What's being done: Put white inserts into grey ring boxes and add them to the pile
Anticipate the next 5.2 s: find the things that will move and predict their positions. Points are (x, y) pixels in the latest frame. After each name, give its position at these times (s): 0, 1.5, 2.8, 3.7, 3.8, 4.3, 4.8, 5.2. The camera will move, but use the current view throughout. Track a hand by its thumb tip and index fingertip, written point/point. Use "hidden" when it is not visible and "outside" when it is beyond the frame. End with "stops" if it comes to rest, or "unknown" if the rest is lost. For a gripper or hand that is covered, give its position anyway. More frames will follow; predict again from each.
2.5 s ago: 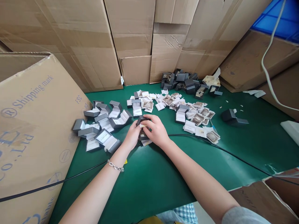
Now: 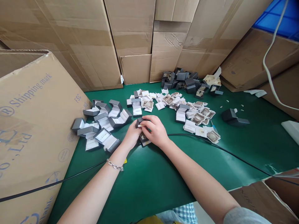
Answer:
right hand: (144, 124)/(140, 126) (143, 125)/(140, 126) (144, 125)/(141, 127) (145, 123)/(143, 124) (145, 122)/(143, 123) (143, 121)/(140, 121) (147, 121)/(145, 123) (146, 122)/(145, 126)

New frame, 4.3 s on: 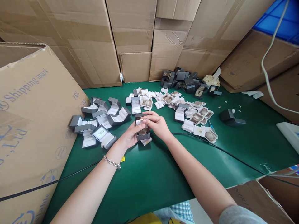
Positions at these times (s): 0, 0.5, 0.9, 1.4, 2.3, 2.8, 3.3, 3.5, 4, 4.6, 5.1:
left hand: (146, 124)/(146, 120) (146, 126)/(146, 123) (147, 125)/(144, 125) (146, 123)/(143, 122) (147, 122)/(144, 119) (150, 125)/(146, 122) (150, 130)/(148, 127) (146, 125)/(145, 123) (142, 119)/(141, 119) (145, 120)/(143, 120) (141, 117)/(140, 120)
right hand: (142, 120)/(139, 120) (146, 119)/(144, 121) (145, 121)/(144, 124) (146, 122)/(144, 127) (149, 121)/(150, 123) (148, 121)/(146, 118) (148, 124)/(145, 125) (143, 122)/(141, 117) (145, 121)/(143, 121) (159, 112)/(156, 110) (155, 113)/(154, 106)

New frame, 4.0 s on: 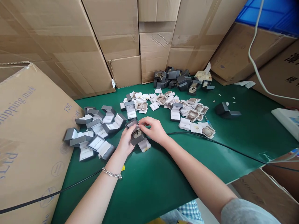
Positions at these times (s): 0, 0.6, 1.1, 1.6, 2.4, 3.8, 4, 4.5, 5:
white ring box base insert: (143, 107) (143, 107) (143, 107) (142, 106) (139, 121) (138, 120) (138, 121) (140, 119) (141, 119)
left hand: (137, 124)/(136, 124) (140, 125)/(139, 125) (135, 122)/(136, 125) (127, 120)/(127, 121) (129, 121)/(132, 118) (129, 121)/(134, 119) (130, 121)/(134, 119) (133, 123)/(138, 120) (135, 124)/(139, 122)
right hand: (140, 125)/(138, 126) (154, 115)/(151, 113) (151, 116)/(149, 108) (142, 109)/(144, 103) (142, 126)/(139, 117) (139, 124)/(138, 114) (140, 125)/(135, 114) (140, 123)/(137, 113) (141, 122)/(140, 118)

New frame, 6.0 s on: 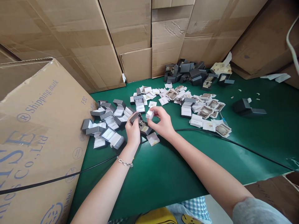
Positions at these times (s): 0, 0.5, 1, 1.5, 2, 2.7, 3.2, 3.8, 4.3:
white ring box base insert: (150, 115) (143, 123) (143, 123) (143, 124) (143, 126) (144, 126) (144, 126) stops
right hand: (149, 119)/(149, 112) (145, 127)/(140, 121) (146, 127)/(140, 121) (145, 128)/(139, 121) (145, 129)/(139, 122) (143, 127)/(141, 121) (143, 127)/(140, 123) (143, 127)/(138, 122) (143, 124)/(139, 121)

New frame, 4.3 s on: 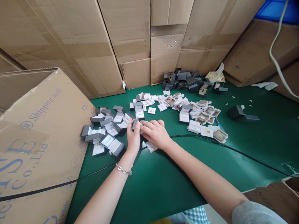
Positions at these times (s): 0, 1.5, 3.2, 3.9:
grey ring box: (137, 128) (139, 128) (134, 127) (141, 136)
white ring box base insert: (142, 131) hidden (135, 129) (142, 139)
left hand: (138, 121)/(137, 120) (143, 123)/(140, 122) (121, 122)/(136, 120) (133, 117)/(143, 124)
right hand: (142, 130)/(139, 127) (141, 135)/(142, 132) (138, 136)/(135, 130) (137, 147)/(135, 127)

